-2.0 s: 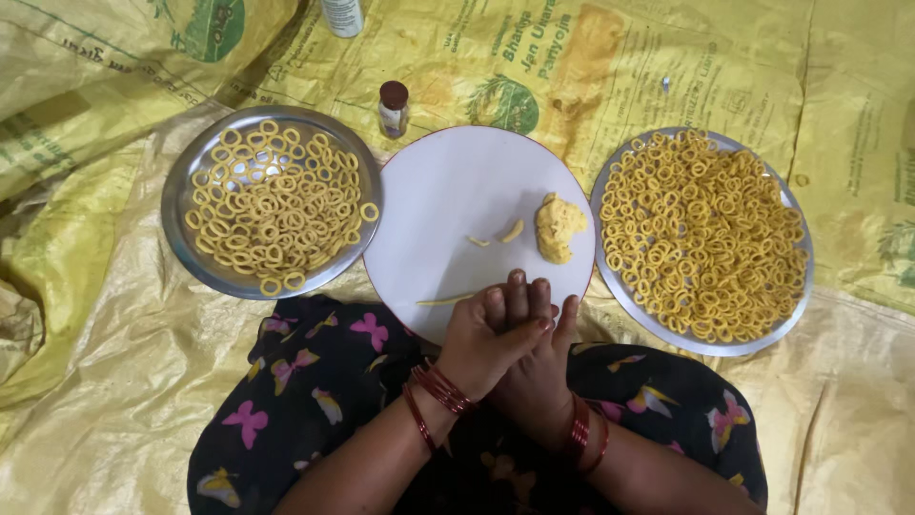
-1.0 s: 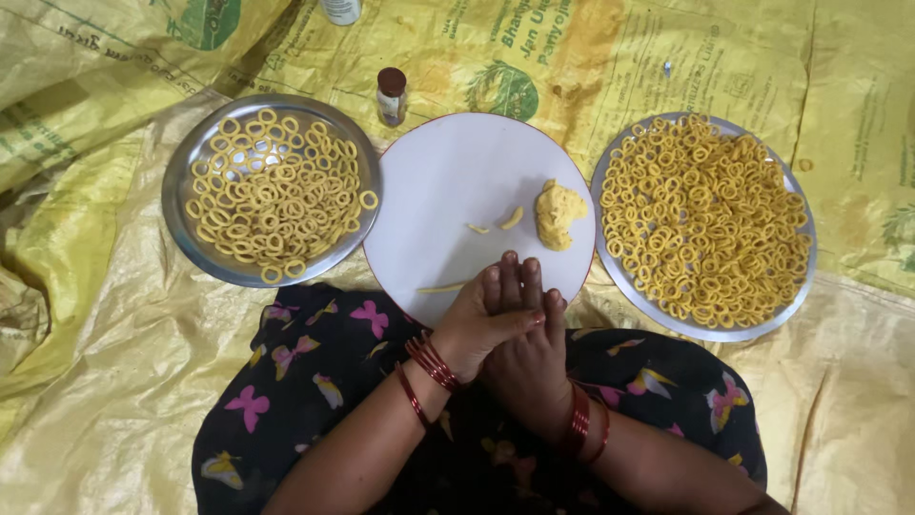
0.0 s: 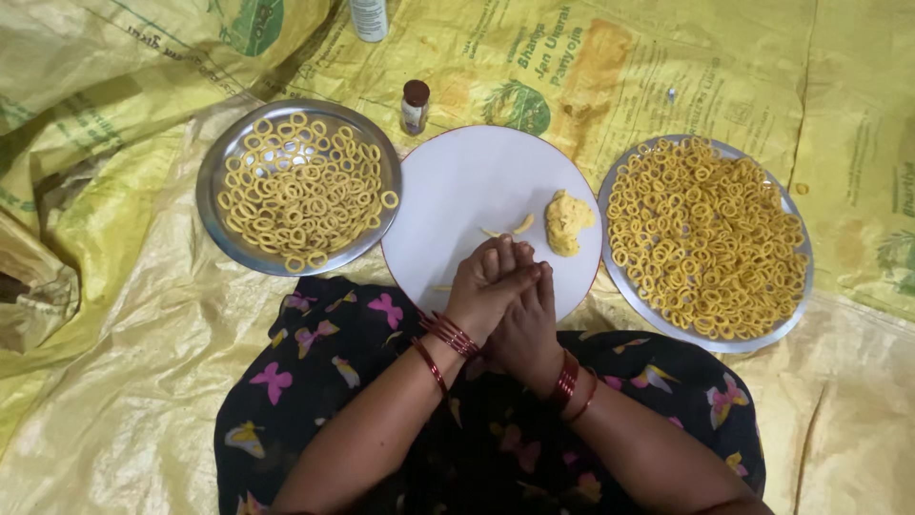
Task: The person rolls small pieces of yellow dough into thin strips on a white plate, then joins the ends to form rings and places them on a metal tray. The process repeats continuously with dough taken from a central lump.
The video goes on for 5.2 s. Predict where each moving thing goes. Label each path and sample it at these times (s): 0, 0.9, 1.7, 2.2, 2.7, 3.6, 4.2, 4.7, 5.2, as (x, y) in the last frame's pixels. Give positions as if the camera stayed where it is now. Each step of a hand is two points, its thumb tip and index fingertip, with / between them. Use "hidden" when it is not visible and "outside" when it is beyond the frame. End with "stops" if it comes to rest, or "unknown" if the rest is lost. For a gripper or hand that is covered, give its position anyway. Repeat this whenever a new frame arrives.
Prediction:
left hand: (531, 272)/(524, 254) (518, 259)/(528, 242) (523, 271)/(519, 246) (528, 271)/(520, 250) (519, 254)/(520, 243) (527, 267)/(526, 262) (514, 248)/(512, 246) (508, 244)/(519, 238) (519, 261)/(521, 243)
right hand: (468, 315)/(495, 251) (485, 291)/(504, 242) (490, 304)/(495, 242) (483, 314)/(493, 247) (490, 295)/(490, 242) (498, 275)/(499, 229) (488, 282)/(493, 239) (490, 277)/(502, 236) (501, 267)/(505, 220)

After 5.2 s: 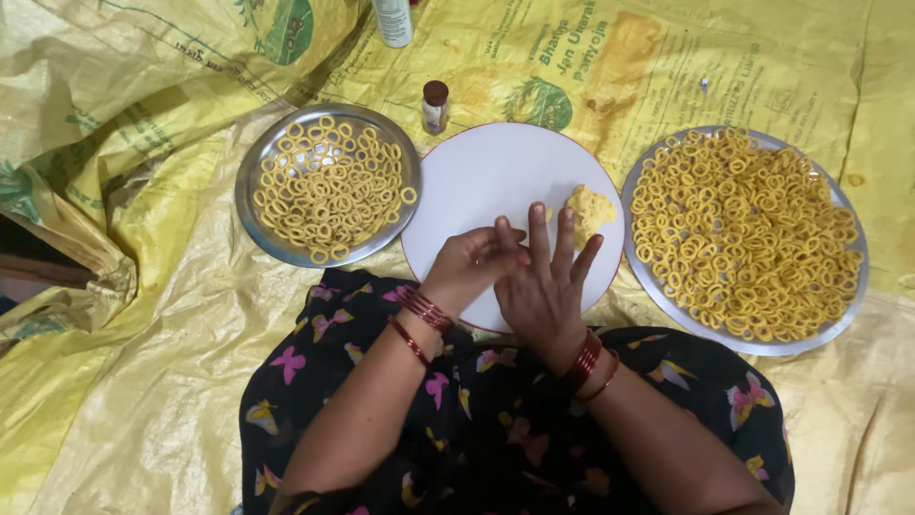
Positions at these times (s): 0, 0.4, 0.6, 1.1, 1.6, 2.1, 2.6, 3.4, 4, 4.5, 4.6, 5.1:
left hand: (520, 256)/(525, 239) (516, 259)/(524, 247) (504, 237)/(522, 254) (481, 212)/(488, 215) (350, 169)/(362, 164) (367, 175)/(378, 174) (377, 180)/(388, 178) (389, 184)/(399, 185) (388, 181)/(398, 178) (387, 180)/(397, 177) (386, 179)/(395, 176) (378, 179)/(389, 175)
right hand: (503, 263)/(504, 216) (502, 268)/(502, 217) (498, 271)/(500, 220) (531, 257)/(547, 200) (604, 206)/(615, 245) (619, 210)/(620, 258) (645, 155)/(548, 171) (536, 285)/(544, 259) (500, 339)/(510, 303) (509, 331)/(525, 279) (523, 324)/(543, 274) (492, 325)/(507, 273)

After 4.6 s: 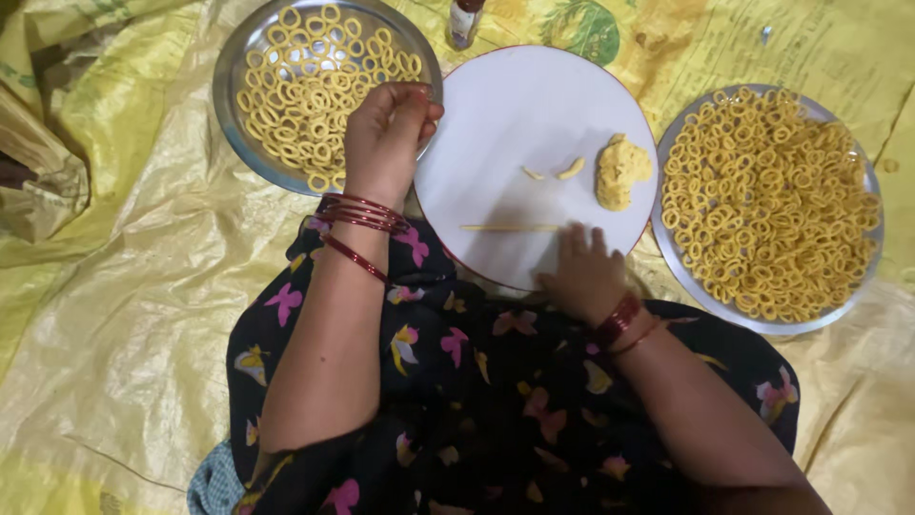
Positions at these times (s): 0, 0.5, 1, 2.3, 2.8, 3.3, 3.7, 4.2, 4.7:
left hand: (419, 97)/(429, 94) (412, 96)/(424, 93) (409, 92)/(420, 90) (391, 73)/(403, 74) (387, 72)/(401, 72) (393, 73)/(405, 73) stops
right hand: (539, 278)/(566, 226) (504, 275)/(526, 221) (499, 298)/(514, 238) (490, 293)/(495, 238) (482, 293)/(488, 241) (479, 268)/(481, 217) (479, 254)/(484, 205) (491, 274)/(502, 228) (486, 271)/(499, 226)

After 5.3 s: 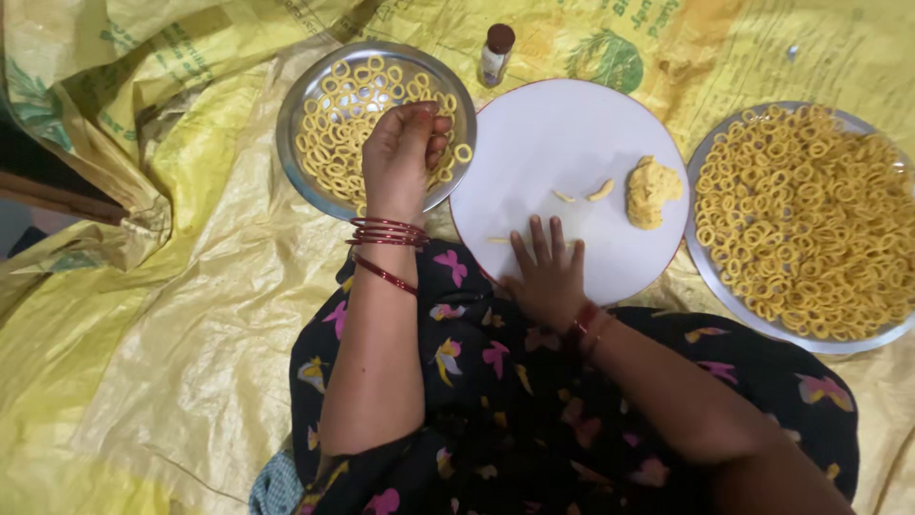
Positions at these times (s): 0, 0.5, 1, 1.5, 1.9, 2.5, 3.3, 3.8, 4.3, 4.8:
right hand: (501, 278)/(515, 232) (493, 259)/(506, 217) (490, 286)/(501, 243) (496, 282)/(502, 241) (492, 252)/(502, 214) (495, 288)/(519, 248) (506, 283)/(530, 237) (519, 293)/(538, 251) (528, 250)/(550, 208) (536, 296)/(559, 252)

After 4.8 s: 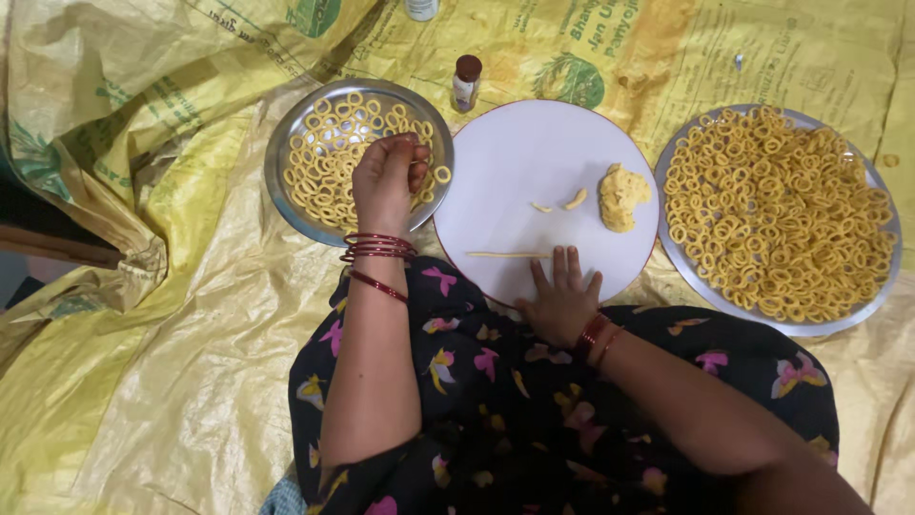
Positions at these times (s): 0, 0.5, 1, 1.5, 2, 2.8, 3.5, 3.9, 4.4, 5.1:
long thin yellow dough strip: (520, 255) (522, 254) (522, 233) (521, 246) (523, 244) (519, 242) (521, 239) (522, 242) (518, 248) (517, 247)
right hand: (518, 303)/(537, 259) (523, 300)/(541, 258) (525, 258)/(547, 217) (533, 291)/(557, 252) (542, 287)/(560, 250) (538, 292)/(558, 252) (543, 281)/(569, 241) (534, 278)/(564, 239) (529, 296)/(556, 256) (527, 282)/(559, 245)

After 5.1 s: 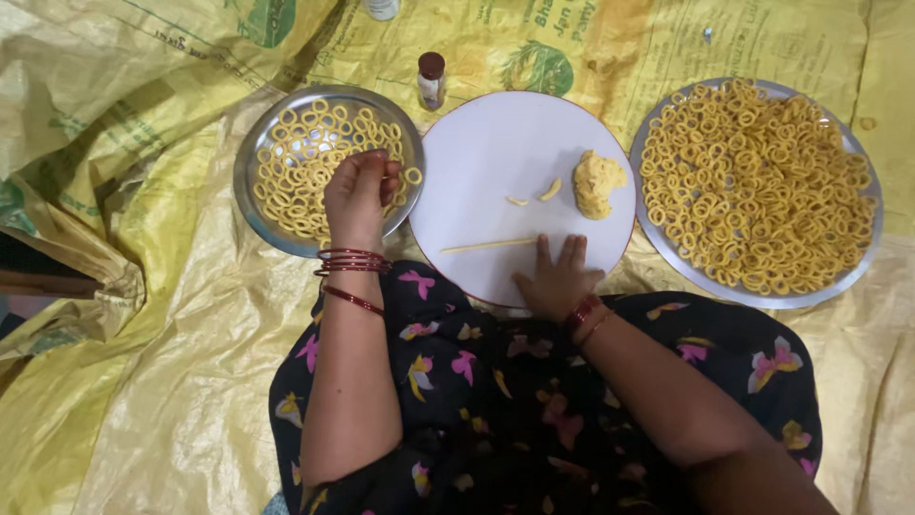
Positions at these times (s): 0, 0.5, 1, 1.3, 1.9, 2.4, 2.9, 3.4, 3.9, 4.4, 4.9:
long thin yellow dough strip: (502, 243) (501, 247) (502, 243) (504, 230) (504, 236) (498, 237) (485, 253) (495, 254) stops
left hand: (375, 155)/(385, 156) (377, 156)/(385, 157) (376, 156)/(386, 157) (375, 157)/(385, 157) (379, 157)/(389, 157) (381, 159)/(391, 161) (394, 167)/(403, 167) (476, 249)/(475, 241) (470, 254)/(467, 253) (473, 261)/(465, 260) (482, 242)/(483, 246)
right hand: (514, 278)/(544, 237) (519, 286)/(546, 245) (512, 287)/(534, 243) (507, 259)/(530, 217) (500, 268)/(520, 225) (486, 268)/(505, 226) (460, 322)/(489, 272) (463, 325)/(491, 275) (471, 300)/(481, 286) (480, 282)/(488, 267) (528, 232)/(512, 209)

